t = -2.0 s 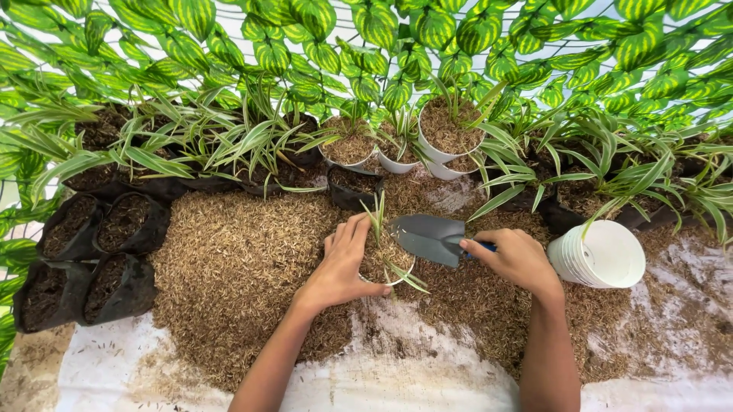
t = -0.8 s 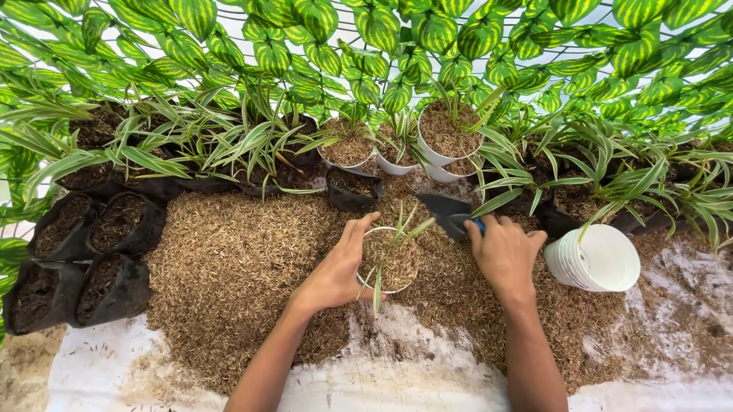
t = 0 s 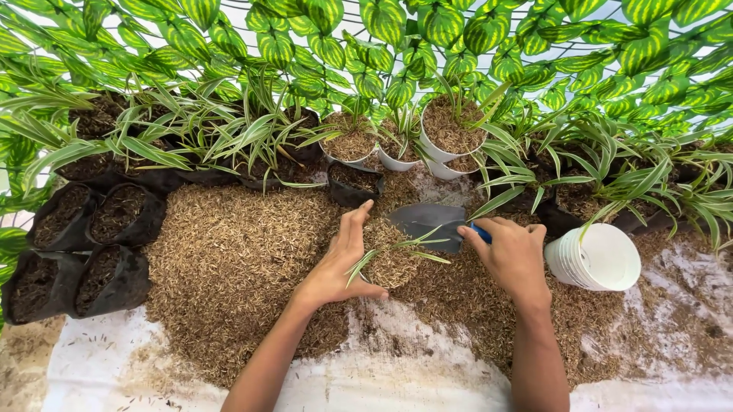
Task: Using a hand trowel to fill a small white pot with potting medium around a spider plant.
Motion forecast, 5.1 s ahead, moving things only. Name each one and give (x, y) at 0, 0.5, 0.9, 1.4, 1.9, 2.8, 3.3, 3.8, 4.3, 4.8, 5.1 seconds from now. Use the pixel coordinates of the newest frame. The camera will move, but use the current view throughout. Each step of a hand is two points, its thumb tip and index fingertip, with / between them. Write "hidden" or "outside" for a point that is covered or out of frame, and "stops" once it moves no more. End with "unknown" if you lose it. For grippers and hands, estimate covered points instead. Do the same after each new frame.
hand trowel with blue handle: (441, 228) (443, 237) (443, 236) (439, 236) (432, 233) (444, 212) (437, 217) (441, 235) (442, 246) (447, 256) (445, 252)
left hand: (386, 301)/(372, 201) (378, 298)/(374, 207) (387, 296)/(373, 203) (374, 292)/(373, 206) (388, 291)/(369, 194) (382, 299)/(374, 210) (390, 299)/(374, 214) (394, 303)/(377, 215) (397, 300)/(380, 221) stops
right hand: (460, 230)/(472, 225) (465, 238)/(474, 236) (465, 237)/(475, 235) (463, 237)/(473, 235) (454, 234)/(464, 235) (464, 220)/(477, 224) (460, 218)/(476, 215) (463, 235)/(474, 236) (466, 244)/(474, 244) (472, 252)/(477, 251) (474, 249)/(478, 246)

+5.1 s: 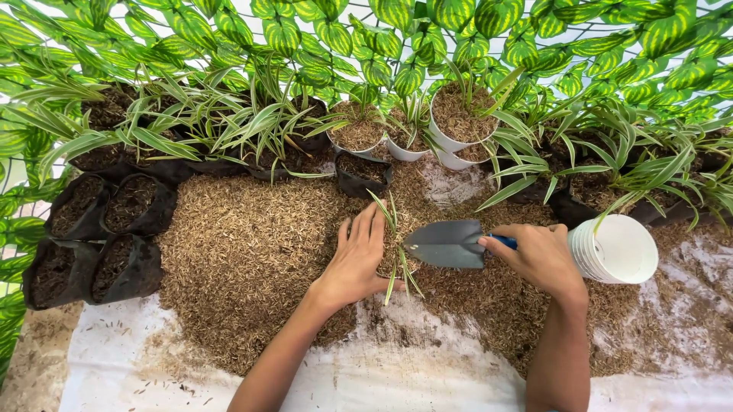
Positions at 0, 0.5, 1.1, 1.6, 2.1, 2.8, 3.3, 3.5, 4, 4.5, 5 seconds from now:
hand trowel with blue handle: (454, 244) (453, 232) (454, 231) (461, 229) (463, 230) (452, 231) (441, 233) stops
left hand: (402, 290)/(386, 212) (400, 286)/(377, 202) (396, 291)/(381, 199) (392, 289)/(389, 200) (388, 287)/(387, 201) (381, 288)/(381, 200) (396, 289)/(382, 200) (394, 289)/(379, 199) (395, 291)/(376, 192) (395, 289)/(381, 193) (396, 286)/(383, 198)
right hand: (483, 240)/(487, 238) (478, 232)/(487, 231) (479, 230)/(486, 230) (487, 228)/(495, 227) (490, 226)/(497, 224) (478, 228)/(487, 226) (467, 230)/(473, 230) (469, 228)/(477, 229) (473, 228)/(480, 228) (466, 228)/(475, 228) (465, 232)/(475, 233)

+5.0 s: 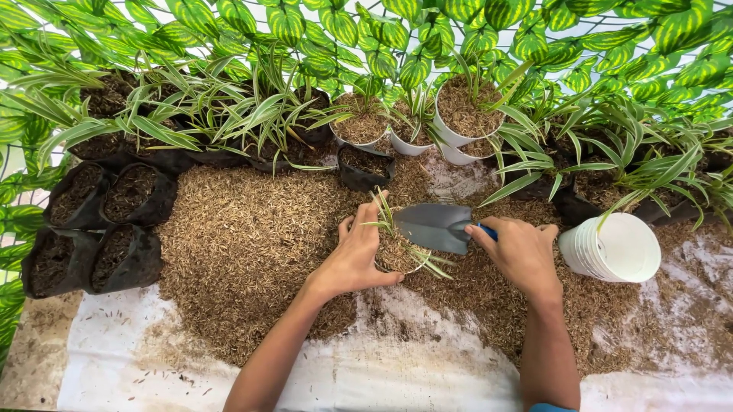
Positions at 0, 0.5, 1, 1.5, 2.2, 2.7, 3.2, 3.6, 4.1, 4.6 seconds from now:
hand trowel with blue handle: (443, 227) (454, 233) (451, 238) (454, 235) (456, 254) (464, 232) (466, 228) (465, 230) stops
left hand: (397, 280)/(386, 192) (404, 284)/(385, 191) (396, 284)/(391, 195) (392, 289)/(393, 197) (393, 287)/(395, 205) (395, 288)/(397, 198) stops
right hand: (468, 228)/(477, 228) (479, 231)/(488, 233) (480, 234)/(486, 233) (481, 233)/(487, 231) (481, 249)/(484, 248) (492, 229)/(499, 229) (494, 226)/(500, 224) (492, 228)/(497, 226) stops

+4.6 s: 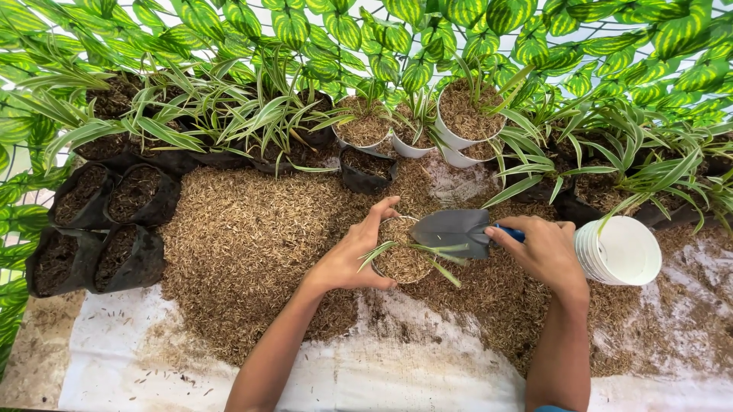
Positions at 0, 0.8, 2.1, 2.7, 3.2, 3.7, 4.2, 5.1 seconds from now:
hand trowel with blue handle: (462, 233) (445, 227) (453, 187) (427, 181) (440, 199) (423, 182) (412, 185) (438, 205)
small black grow bag of soil: (369, 171) (369, 171) (369, 171) (367, 172) (370, 171) (369, 179) (351, 161) (370, 179)
left hand: (394, 291)/(396, 199) (393, 290)/(397, 203) (360, 266)/(393, 199) (341, 199)/(372, 171) (353, 189)/(379, 157) (351, 196)/(372, 169) (339, 183)/(350, 138) (366, 191)/(372, 160)
right hand: (489, 228)/(493, 227) (470, 225)/(477, 224) (474, 218)/(481, 202) (453, 210)/(457, 188) (474, 223)/(471, 198) (449, 206)/(447, 185) (439, 206)/(433, 186) (471, 229)/(465, 205)

